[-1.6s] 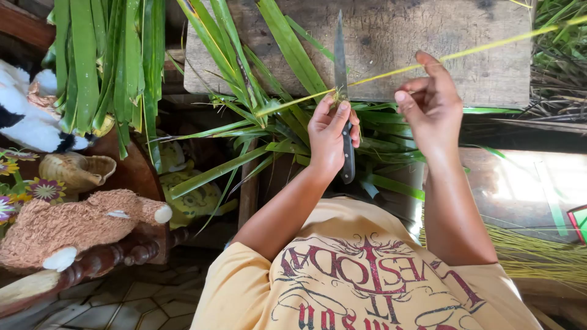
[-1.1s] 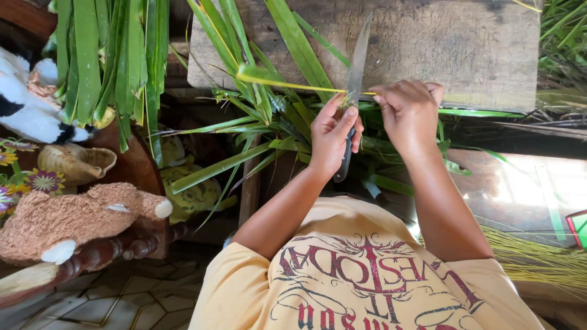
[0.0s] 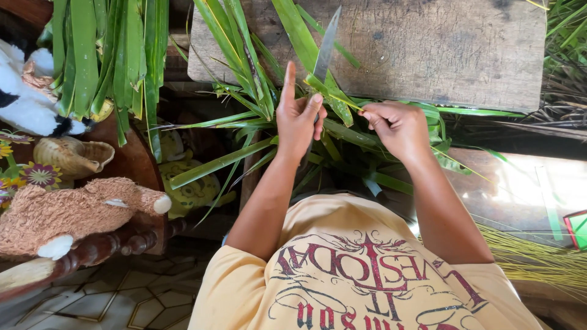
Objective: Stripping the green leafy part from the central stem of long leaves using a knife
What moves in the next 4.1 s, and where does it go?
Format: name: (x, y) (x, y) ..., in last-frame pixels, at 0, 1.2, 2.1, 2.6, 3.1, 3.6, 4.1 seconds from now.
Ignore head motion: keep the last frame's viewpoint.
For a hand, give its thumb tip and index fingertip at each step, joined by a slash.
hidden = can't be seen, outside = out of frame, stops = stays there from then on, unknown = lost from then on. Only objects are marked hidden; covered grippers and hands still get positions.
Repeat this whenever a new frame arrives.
black-handled knife: (316, 87) (343, 102) (347, 103) (309, 83) (310, 92) (345, 98) (396, 110)
thin yellow leaf stem: (394, 124) (405, 130) (402, 122) (397, 96) (432, 112) (427, 111) (463, 141)
left hand: (319, 97)/(292, 66) (344, 106)/(330, 87) (348, 113)/(336, 83) (310, 85)/(317, 76) (308, 89)/(317, 85) (344, 100)/(352, 97) (403, 120)/(405, 102)
right hand: (366, 111)/(361, 111) (371, 109)/(364, 110) (369, 109)/(364, 108) (459, 104)/(442, 115) (439, 110)/(435, 103) (370, 142)/(369, 136) (446, 135)/(445, 136)

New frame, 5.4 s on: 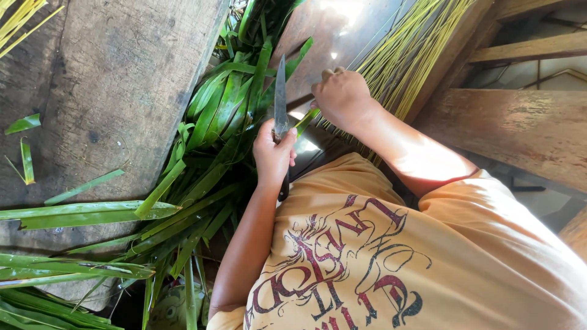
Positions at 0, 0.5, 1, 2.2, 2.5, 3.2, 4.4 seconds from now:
black-handled knife: (281, 128) (292, 125) (214, 165) (160, 225) (158, 228) (149, 233) (149, 207)
long green palm leaf with central stem: (87, 215) (87, 215) (87, 215) (77, 224) (77, 212) (65, 232) (124, 184)
left hand: (293, 131)/(287, 122) (304, 134)/(297, 117) (227, 169)/(213, 156) (161, 220)/(161, 214) (154, 231)/(146, 218) (153, 240)/(134, 226) (153, 205)/(132, 196)
right hand: (315, 105)/(327, 98) (319, 108)/(328, 97) (227, 148)/(214, 141) (147, 211)/(157, 201) (157, 198)/(164, 197) (144, 215)/(159, 219) (175, 169)/(176, 172)

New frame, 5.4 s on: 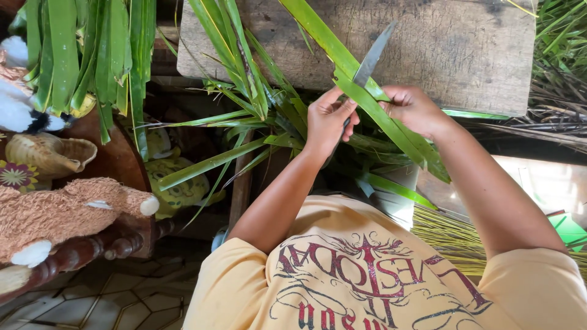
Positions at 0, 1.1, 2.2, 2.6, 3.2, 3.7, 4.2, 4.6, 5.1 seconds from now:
black-handled knife: (351, 93) (356, 101) (310, 83) (303, 80) (304, 79) (305, 79) (293, 78) (295, 78) (284, 82)
long green palm leaf with central stem: (349, 64) (315, 57) (307, 70) (307, 71) (313, 74) (322, 84) (329, 90) (337, 93) (337, 110)
left hand: (354, 99)/(352, 83) (357, 105)/(347, 88) (311, 84)/(302, 73) (304, 84)/(296, 72) (307, 81)/(308, 73) (309, 86)/(290, 71) (292, 80)/(285, 68) (298, 79)/(291, 66) (286, 72)/(285, 84)
right hand: (378, 104)/(369, 101) (370, 101)/(375, 113) (375, 116)/(364, 114) (377, 121)/(364, 103) (369, 114)/(367, 100) (366, 107)/(359, 100) (366, 107)/(360, 105) (361, 115)/(358, 99) (358, 127)/(347, 132)

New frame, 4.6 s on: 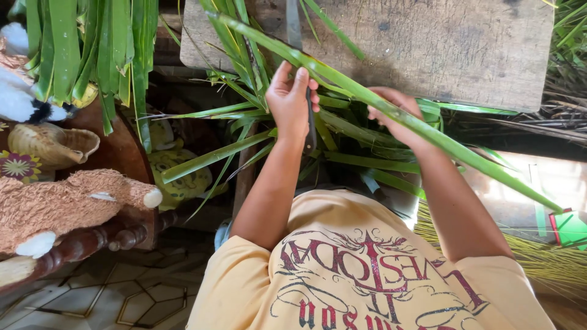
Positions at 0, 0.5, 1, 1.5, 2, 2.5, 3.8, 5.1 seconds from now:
black-handled knife: (301, 70) (290, 74) (309, 77) (314, 77) (321, 79) (297, 52) (364, 103) (352, 94)
long green palm leaf with central stem: (344, 86) (344, 103) (351, 94) (347, 99) (348, 95) (331, 128) (361, 90) (383, 76)
left hand: (305, 71)/(297, 57) (293, 64)/(291, 75) (311, 76)/(308, 69) (315, 74)/(308, 56) (326, 76)/(326, 56) (302, 58)/(308, 52) (363, 116)/(359, 86) (355, 108)/(339, 74)
right hand: (368, 109)/(366, 93) (364, 121)/(353, 126) (375, 106)/(368, 103) (370, 114)/(365, 112) (372, 117)/(367, 113) (363, 134)/(358, 131) (371, 96)/(370, 96) (383, 81)/(388, 75)

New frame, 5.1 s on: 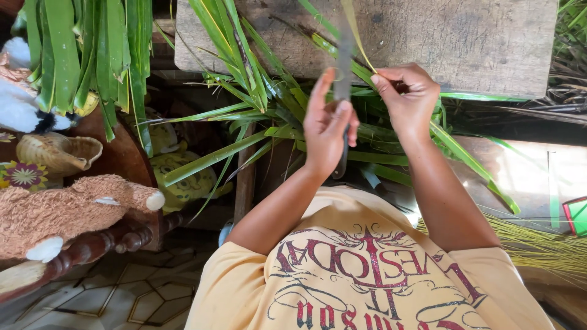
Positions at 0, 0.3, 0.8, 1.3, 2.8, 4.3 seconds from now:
black-handled knife: (342, 92) (332, 84) (317, 81) (313, 77) (355, 97) (308, 77)
long green palm leaf with central stem: (374, 72) (372, 67) (362, 82) (339, 80) (334, 77) (367, 92)
left hand: (345, 105)/(329, 72) (339, 103)/(316, 71) (320, 86)/(304, 61) (318, 84)/(301, 56) (355, 110)/(351, 80) (314, 80)/(300, 51)
right hand: (375, 76)/(380, 70) (374, 72)/(378, 70) (367, 85)/(370, 84) (368, 106)/(370, 100) (362, 96)/(363, 97) (381, 101)/(382, 98)

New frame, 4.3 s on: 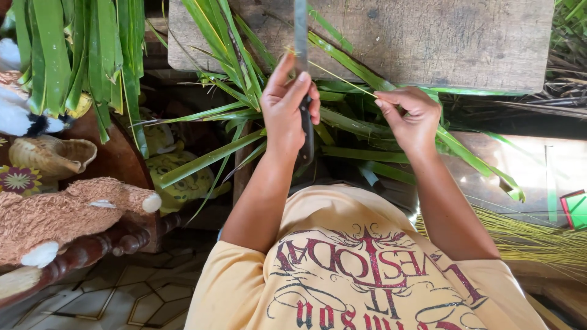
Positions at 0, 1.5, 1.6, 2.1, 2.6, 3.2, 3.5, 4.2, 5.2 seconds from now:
black-handled knife: (303, 75) (353, 87) (325, 77) (285, 76) (362, 105) (300, 77) (326, 85) (355, 102) (351, 100)
long green palm leaf with central stem: (362, 90) (321, 66) (320, 68) (317, 75) (325, 65) (330, 72) (328, 76) (333, 74) (332, 74)
left hand: (308, 79)/(294, 49) (348, 105)/(345, 75) (325, 93)/(317, 63) (287, 78)/(276, 57) (360, 118)/(358, 82) (303, 83)/(291, 55) (327, 94)/(319, 68) (356, 112)/(353, 85) (352, 108)/(348, 81)
right hand: (377, 98)/(378, 95) (369, 91)/(365, 93) (374, 92)/(369, 96) (375, 97)/(371, 100) (367, 92)/(364, 98) (373, 97)/(367, 96) (367, 106)/(360, 105) (363, 106)/(362, 105) (366, 112)/(368, 113)

